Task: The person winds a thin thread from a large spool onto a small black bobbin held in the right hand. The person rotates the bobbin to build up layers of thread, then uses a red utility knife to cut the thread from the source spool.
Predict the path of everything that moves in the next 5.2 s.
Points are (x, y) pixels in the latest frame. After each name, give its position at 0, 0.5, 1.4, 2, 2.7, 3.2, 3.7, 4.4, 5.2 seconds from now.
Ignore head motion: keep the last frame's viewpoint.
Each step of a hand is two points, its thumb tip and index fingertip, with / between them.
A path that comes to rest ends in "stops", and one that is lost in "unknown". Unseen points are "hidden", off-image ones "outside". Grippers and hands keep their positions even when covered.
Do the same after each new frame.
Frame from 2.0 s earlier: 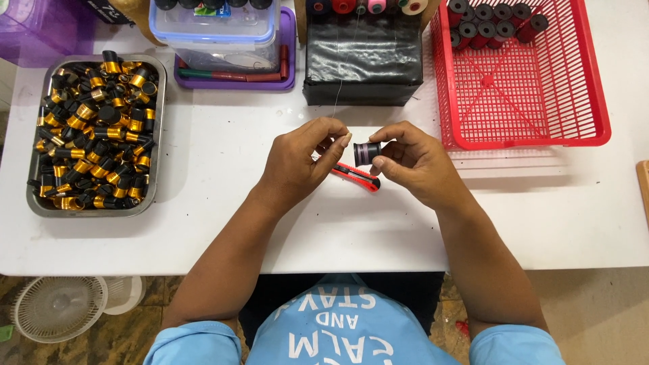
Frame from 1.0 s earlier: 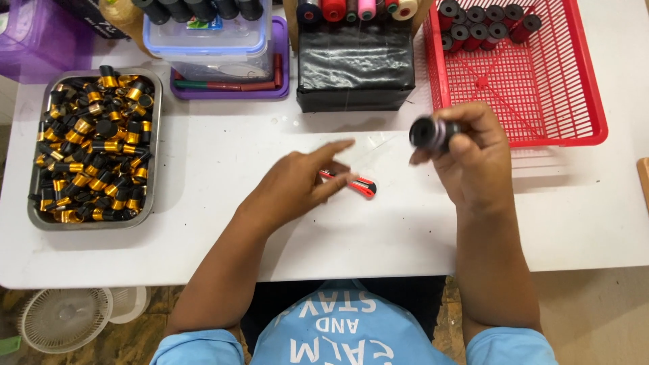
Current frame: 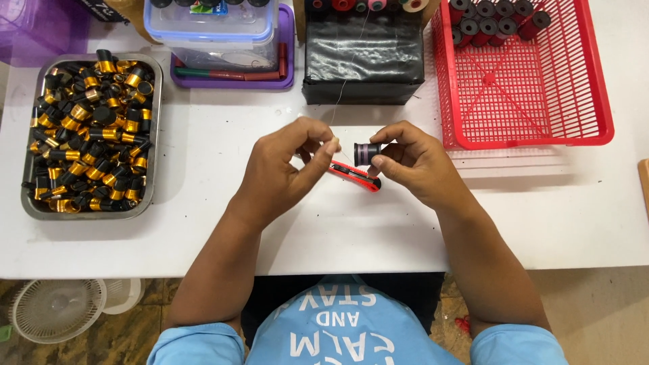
small black bobbin with purple thread: (368, 154) (358, 161) (356, 164) (365, 167) (447, 111) (394, 128) (361, 155) (355, 166) (389, 140)
thin strand of thread: (335, 139) (328, 125) (326, 124) (338, 135) (359, 168) (360, 179) (332, 132) (330, 126) (353, 147)
left hand: (337, 145)/(333, 143) (325, 125)/(324, 127) (324, 124)/(323, 126) (336, 137)/(335, 138) (353, 187)/(359, 165) (358, 183)/(364, 177) (328, 135)/(326, 135) (327, 128)/(327, 127) (352, 151)/(353, 152)
right hand: (374, 165)/(373, 144) (368, 170)/(363, 152) (364, 175)/(362, 154) (373, 179)/(370, 154) (470, 119)/(469, 100) (403, 131)/(407, 114) (370, 163)/(367, 146) (363, 177)/(361, 155) (399, 154)/(404, 131)

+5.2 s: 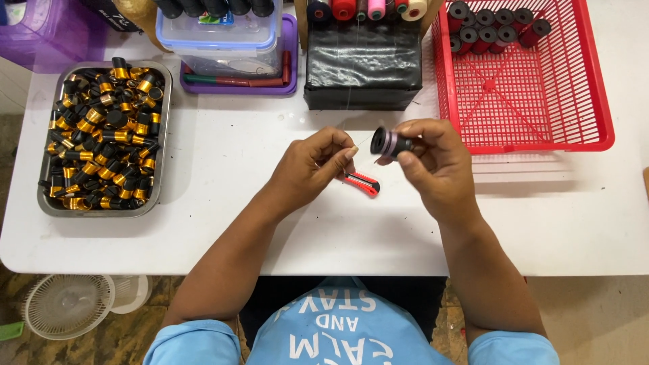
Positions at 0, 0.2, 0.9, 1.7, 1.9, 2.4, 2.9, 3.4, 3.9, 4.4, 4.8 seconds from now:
small black bobbin with purple thread: (389, 143) (393, 134) (369, 151) (372, 159) (372, 161) (375, 163) (375, 162) (379, 162) (381, 163) (372, 169) (373, 170)
right hand: (399, 156)/(403, 134) (403, 142)/(406, 124) (377, 159)/(377, 141) (373, 170)/(367, 146) (368, 175)/(366, 150) (370, 171)/(368, 153) (371, 170)/(368, 155) (375, 171)/(373, 154) (377, 169)/(375, 155) (371, 174)/(366, 157) (371, 175)/(364, 162)

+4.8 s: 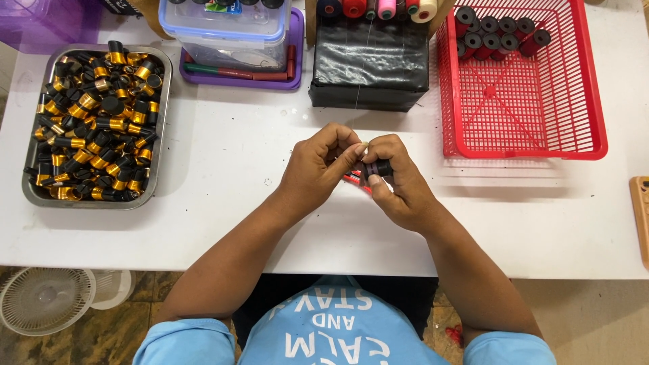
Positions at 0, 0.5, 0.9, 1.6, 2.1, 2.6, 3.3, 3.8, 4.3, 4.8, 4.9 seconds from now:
small black bobbin with purple thread: (377, 168) (374, 170) (375, 173) (379, 172) (396, 145) (403, 144) (401, 148) stops
left hand: (360, 147)/(360, 148) (358, 145)/(359, 148) (358, 144)/(358, 147) (364, 147)/(365, 151) (371, 168)/(381, 135) (376, 178)/(391, 138) (375, 177)/(388, 139) (378, 182)/(392, 141) stops
right hand: (376, 173)/(369, 159) (369, 182)/(364, 163) (371, 181)/(364, 165) (376, 180)/(369, 161) (396, 154)/(390, 131) (394, 153)/(395, 132) (392, 162)/(394, 128) (399, 160)/(401, 137) (394, 157)/(404, 134) (402, 167)/(400, 126) (403, 168)/(400, 114)

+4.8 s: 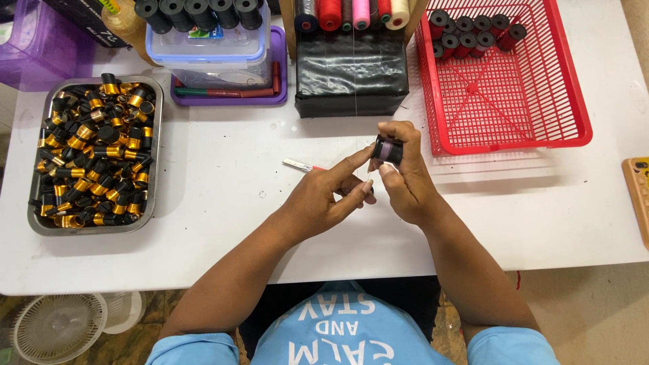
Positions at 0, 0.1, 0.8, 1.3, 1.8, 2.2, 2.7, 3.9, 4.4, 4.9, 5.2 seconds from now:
small black bobbin with purple thread: (387, 151) (384, 151) (394, 131) (399, 124) (358, 168) (361, 172) (424, 127) (355, 173) (423, 126) (393, 132) (355, 166)
thin strand of thread: (358, 151) (356, 151) (359, 169) (363, 175) (334, 143) (337, 143) (355, 163) (328, 137) (352, 164) (358, 194) (324, 145)
left hand: (368, 187)/(378, 145) (367, 186)/(377, 144) (359, 174)/(365, 166) (362, 179)/(363, 177) (331, 146)/(332, 148) (333, 143)/(334, 144) (357, 178)/(358, 155) (327, 139)/(326, 140) (356, 190)/(358, 152) (359, 200)/(362, 195) (328, 150)/(324, 152)
right hand: (388, 168)/(383, 129) (389, 170)/(381, 118) (404, 147)/(403, 121) (411, 132)/(407, 113) (371, 170)/(362, 153) (374, 180)/(365, 160) (441, 136)/(437, 114) (369, 179)/(364, 162) (441, 134)/(440, 112) (401, 137)/(401, 120) (365, 175)/(360, 156)

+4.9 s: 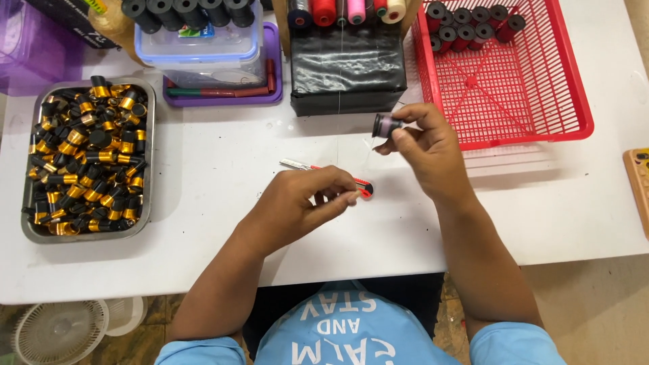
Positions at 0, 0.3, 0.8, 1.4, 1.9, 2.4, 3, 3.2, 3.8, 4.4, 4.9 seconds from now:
small black bobbin with purple thread: (387, 127) (351, 163) (349, 175) (423, 118) (377, 137) (344, 170) (379, 162) (416, 131) (380, 134) (346, 162) (346, 164)
thin strand of thread: (354, 191) (318, 142) (313, 130) (356, 170) (344, 182) (308, 130) (323, 140) (342, 156) (339, 174) (305, 126) (302, 128)
left hand: (354, 198)/(358, 192) (321, 147)/(317, 150) (313, 130)/(314, 135) (354, 196)/(360, 169) (343, 186)/(347, 182) (304, 130)/(303, 135) (319, 138)/(317, 143) (341, 168)/(340, 139) (340, 180)/(343, 175) (301, 126)/(299, 128) (299, 130)/(299, 131)
right hand: (396, 131)/(396, 115) (360, 171)/(355, 152) (358, 182)/(351, 166) (440, 125)/(441, 108) (385, 144)/(383, 127) (355, 179)/(348, 161) (391, 170)/(390, 148) (433, 140)/(436, 116) (387, 141)/(389, 122) (357, 173)/(351, 156) (356, 173)/(351, 156)

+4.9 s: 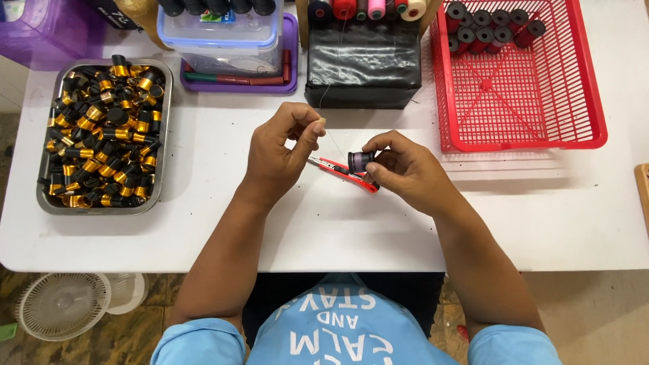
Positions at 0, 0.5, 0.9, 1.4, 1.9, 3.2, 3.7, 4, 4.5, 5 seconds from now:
small black bobbin with purple thread: (361, 161) (376, 168) (460, 117) (373, 153) (365, 175) (359, 170) (437, 132) (421, 115) (361, 162) (388, 163)
thin strand of thread: (321, 122) (337, 131) (373, 176) (340, 160) (323, 120) (323, 122) (357, 151) (360, 184) (326, 130) (338, 131)
left hand: (319, 123)/(318, 125) (335, 132)/(333, 130) (373, 197)/(378, 179) (344, 165)/(344, 162) (322, 121)/(322, 128) (322, 123)/(322, 126) (345, 158)/(352, 136) (362, 190)/(366, 185) (327, 132)/(327, 139) (336, 132)/(335, 131)
right hand: (371, 171)/(367, 154) (387, 175)/(381, 156) (478, 128)/(481, 111) (380, 165)/(382, 143) (370, 185)/(367, 165) (367, 180)/(363, 158) (453, 144)/(453, 119) (433, 121)/(436, 104) (369, 173)/(366, 148) (399, 171)/(395, 146)

